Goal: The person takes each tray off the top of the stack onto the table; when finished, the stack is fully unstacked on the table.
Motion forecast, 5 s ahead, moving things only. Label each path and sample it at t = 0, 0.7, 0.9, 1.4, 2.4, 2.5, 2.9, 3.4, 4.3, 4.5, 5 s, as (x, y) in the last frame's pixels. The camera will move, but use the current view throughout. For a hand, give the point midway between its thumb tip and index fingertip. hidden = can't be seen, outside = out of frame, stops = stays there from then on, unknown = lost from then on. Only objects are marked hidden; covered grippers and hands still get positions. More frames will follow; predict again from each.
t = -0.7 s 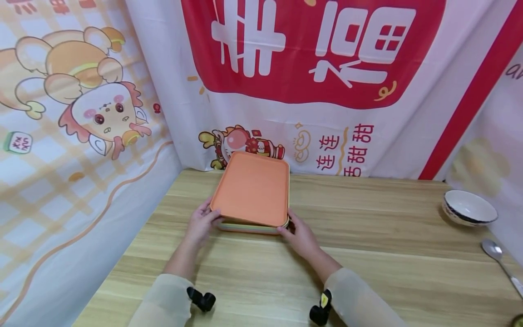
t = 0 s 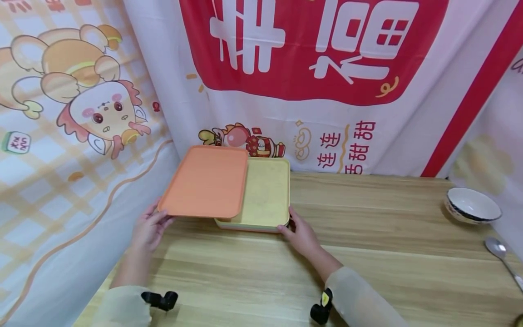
orange tray: (208, 181) (179, 192) (182, 196) (181, 200) stops
yellow tray: (263, 193) (263, 193) (263, 193) (263, 193) (263, 193) (263, 193) (263, 193) (263, 193) (253, 187) (253, 188) (257, 183)
left hand: (163, 203) (133, 213) (135, 213) (133, 221) (136, 215) (143, 212) (181, 206) (214, 210) stops
right hand: (281, 215) (280, 215) (280, 215) (280, 215) (280, 215) (280, 215) (280, 215) (280, 215) (279, 207) (280, 206) (288, 204)

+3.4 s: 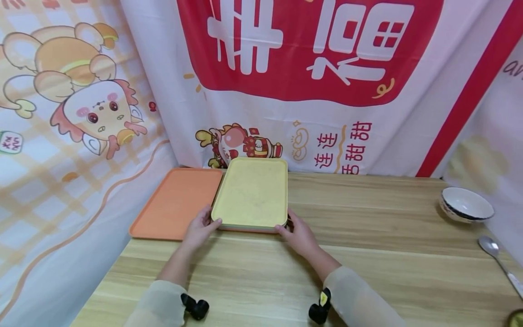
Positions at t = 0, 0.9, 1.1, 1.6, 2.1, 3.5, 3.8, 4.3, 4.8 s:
yellow tray: (252, 192) (251, 188) (251, 188) (256, 184) (281, 177) (327, 200) stops
right hand: (278, 215) (277, 207) (278, 206) (285, 205) (314, 202) (360, 222) (357, 224) (336, 209) (291, 211)

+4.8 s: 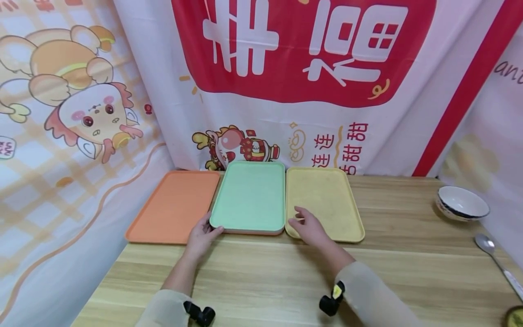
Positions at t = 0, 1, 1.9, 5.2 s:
right hand: (289, 212) (278, 210) (283, 203) unknown

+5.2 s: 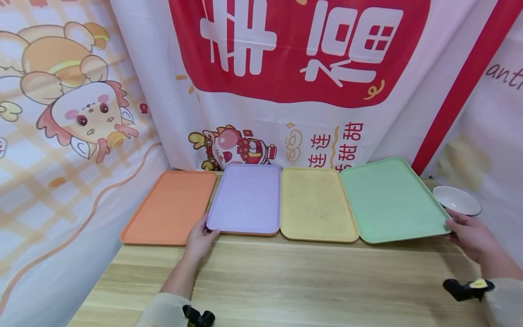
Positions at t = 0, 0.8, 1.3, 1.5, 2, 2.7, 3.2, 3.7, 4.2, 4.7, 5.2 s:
purple tray: (246, 197) (246, 197) (246, 197) (246, 197) (246, 197) (246, 197) (246, 197) (246, 196) (247, 195) (262, 193) (292, 197)

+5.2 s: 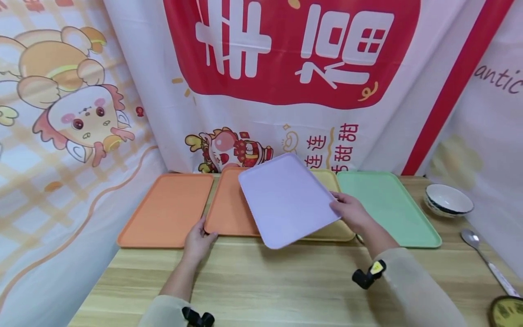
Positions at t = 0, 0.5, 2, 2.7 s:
purple tray: (288, 198) (310, 209) (312, 278) hidden
right hand: (325, 198) (351, 195) (338, 232) unknown

